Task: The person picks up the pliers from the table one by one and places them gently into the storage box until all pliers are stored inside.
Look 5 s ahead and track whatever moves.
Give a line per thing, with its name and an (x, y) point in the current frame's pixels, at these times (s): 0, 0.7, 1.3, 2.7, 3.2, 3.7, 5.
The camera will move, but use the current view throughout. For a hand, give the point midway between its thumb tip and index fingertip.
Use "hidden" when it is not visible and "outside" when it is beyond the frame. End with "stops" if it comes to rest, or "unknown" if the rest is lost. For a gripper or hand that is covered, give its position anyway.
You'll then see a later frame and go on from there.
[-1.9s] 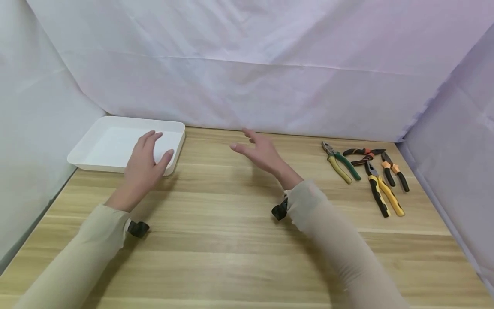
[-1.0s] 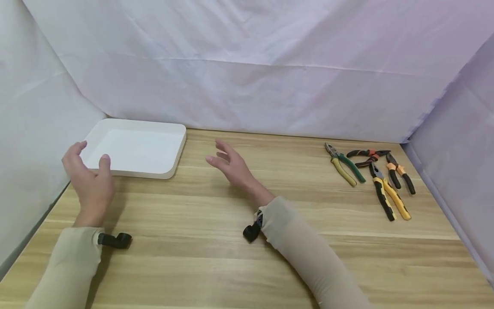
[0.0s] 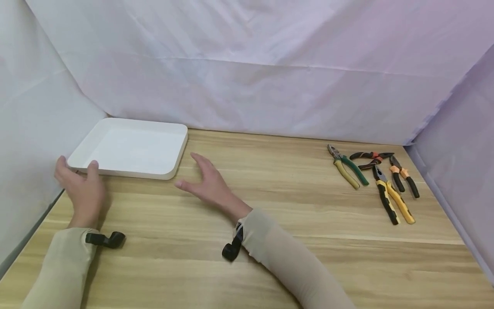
white plastic storage tray: (130, 149) (130, 149) (134, 148) (140, 149) (145, 151) (152, 152) (172, 154)
left hand: (71, 159) (71, 162) (77, 161) (84, 162) (90, 164) (99, 164) (122, 165)
right hand: (182, 167) (174, 165) (173, 161) (178, 160) unknown

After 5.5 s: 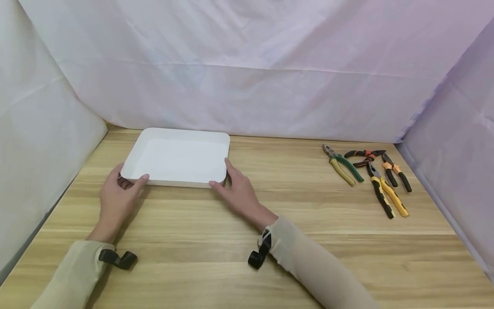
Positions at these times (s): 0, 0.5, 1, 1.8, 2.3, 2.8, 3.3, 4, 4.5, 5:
white plastic storage tray: (178, 157) (187, 157) (198, 157) (210, 158) (223, 157) (231, 157) (243, 155) (252, 154) stops
left hand: (133, 169) (146, 169) (154, 170) (173, 170) (186, 168) (196, 166) (209, 165) (218, 163) (222, 162) (221, 161)
right hand: (218, 169) (229, 169) (239, 170) (252, 169) (265, 169) (274, 169) (285, 168) (294, 165) (297, 164) (298, 163)

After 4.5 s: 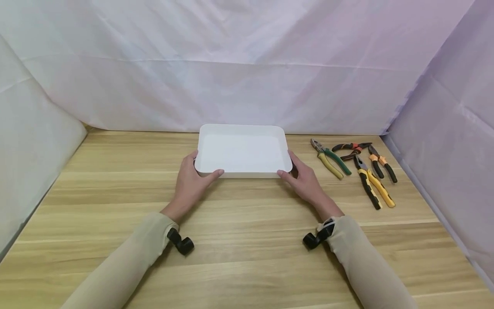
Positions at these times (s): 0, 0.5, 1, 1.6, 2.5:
right hand: (285, 160) (286, 159) (286, 158) (285, 158) (294, 154)

